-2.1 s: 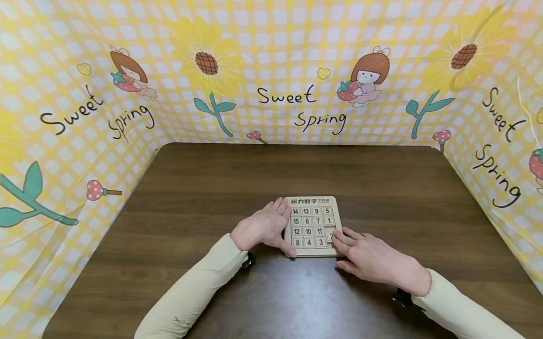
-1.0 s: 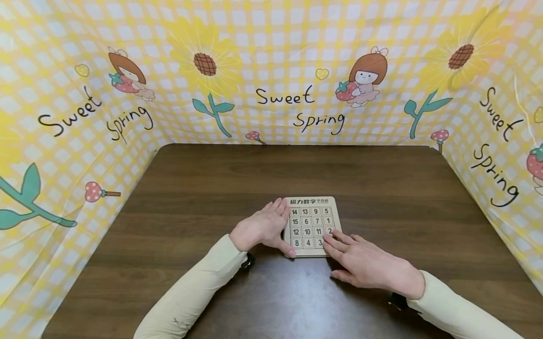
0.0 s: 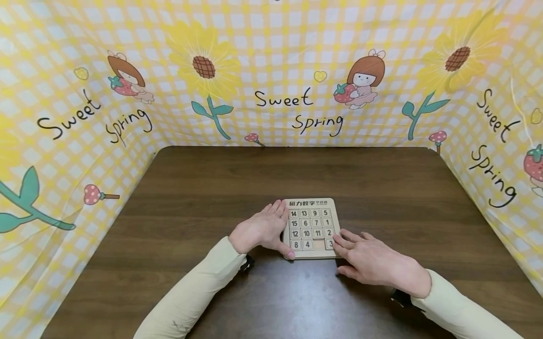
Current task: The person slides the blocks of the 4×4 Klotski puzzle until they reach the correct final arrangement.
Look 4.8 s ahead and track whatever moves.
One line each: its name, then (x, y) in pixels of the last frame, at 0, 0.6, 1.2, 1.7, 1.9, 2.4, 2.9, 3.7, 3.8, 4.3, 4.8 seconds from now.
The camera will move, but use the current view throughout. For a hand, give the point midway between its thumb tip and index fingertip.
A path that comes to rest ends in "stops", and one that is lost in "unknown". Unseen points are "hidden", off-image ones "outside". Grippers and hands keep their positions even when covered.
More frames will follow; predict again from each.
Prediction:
wooden number 4 tile: (307, 245) (307, 245) (310, 245) (319, 245) hidden hidden hidden hidden hidden hidden hidden
wooden number 12 tile: (295, 234) (295, 234) (295, 234) (295, 234) (295, 234) (295, 234) (295, 234) (295, 234) (295, 233) (295, 234) (295, 245)
right hand: (325, 255) (307, 256) (305, 257) (313, 256) (305, 256) (294, 256) (303, 255) (294, 247) (292, 246) (291, 245) (292, 254)

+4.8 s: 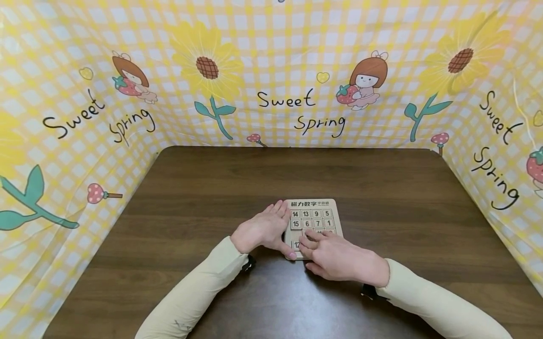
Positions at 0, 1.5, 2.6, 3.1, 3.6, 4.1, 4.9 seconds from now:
right hand: (293, 255) (290, 237) (291, 230) (289, 225) (289, 228) (291, 236) (297, 225)

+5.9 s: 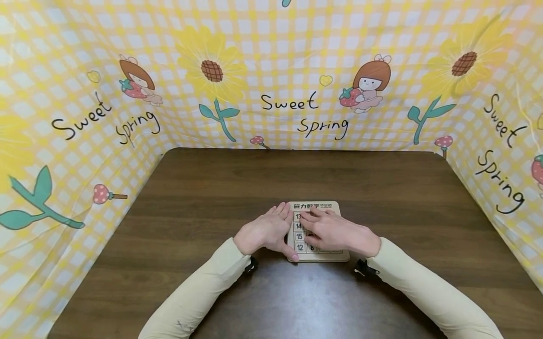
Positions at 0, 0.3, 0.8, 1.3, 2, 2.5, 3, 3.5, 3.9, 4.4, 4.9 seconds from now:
wooden number 5 tile: (330, 216) (330, 216) (330, 216) (330, 216) (330, 216) (330, 216) (330, 217) (322, 216) stops
right hand: (293, 228) (307, 228) (312, 227) (305, 227) (304, 227) (322, 226) (320, 226) (313, 227) (313, 227) (322, 234) (322, 233)

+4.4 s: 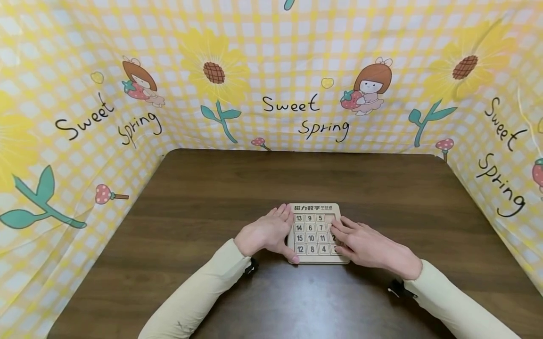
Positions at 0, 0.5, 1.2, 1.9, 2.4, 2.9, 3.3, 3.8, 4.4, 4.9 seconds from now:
wooden number 2 tile: (333, 238) (333, 238) (333, 238) (333, 238) (333, 238) (333, 238) (333, 238) (333, 235) (332, 229) (331, 228)

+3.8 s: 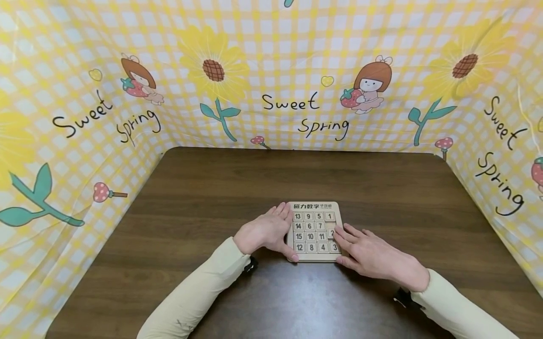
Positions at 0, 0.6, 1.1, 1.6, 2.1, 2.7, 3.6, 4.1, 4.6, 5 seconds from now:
wooden number 3 tile: (334, 248) (334, 248) (334, 248) (334, 248) (334, 247) (334, 240) stops
wooden number 4 tile: (323, 248) (323, 248) (323, 248) (323, 248) (323, 248) (323, 248) (323, 248) (324, 248) (329, 247) (334, 248)
right hand: (325, 244) (324, 239) (324, 240) (328, 262) (329, 262) (327, 253) (324, 254) (319, 262) (325, 260) (327, 260)

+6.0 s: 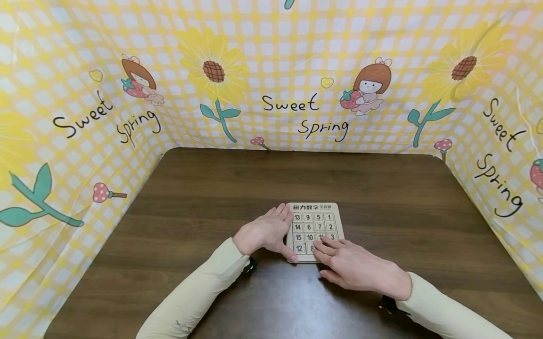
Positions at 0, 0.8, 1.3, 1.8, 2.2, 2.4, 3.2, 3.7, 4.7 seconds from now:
wooden number 12 tile: (300, 249) (300, 249) (300, 249) (300, 250) (309, 249) (311, 249) hidden hidden (311, 249)
wooden number 15 tile: (299, 237) (299, 237) (299, 237) (299, 237) (299, 237) (299, 237) (299, 238) (299, 242) (299, 249)
right hand: (307, 260) (317, 260) (304, 260) (295, 261) (304, 261) (305, 259) (293, 249) (294, 254) (293, 248)

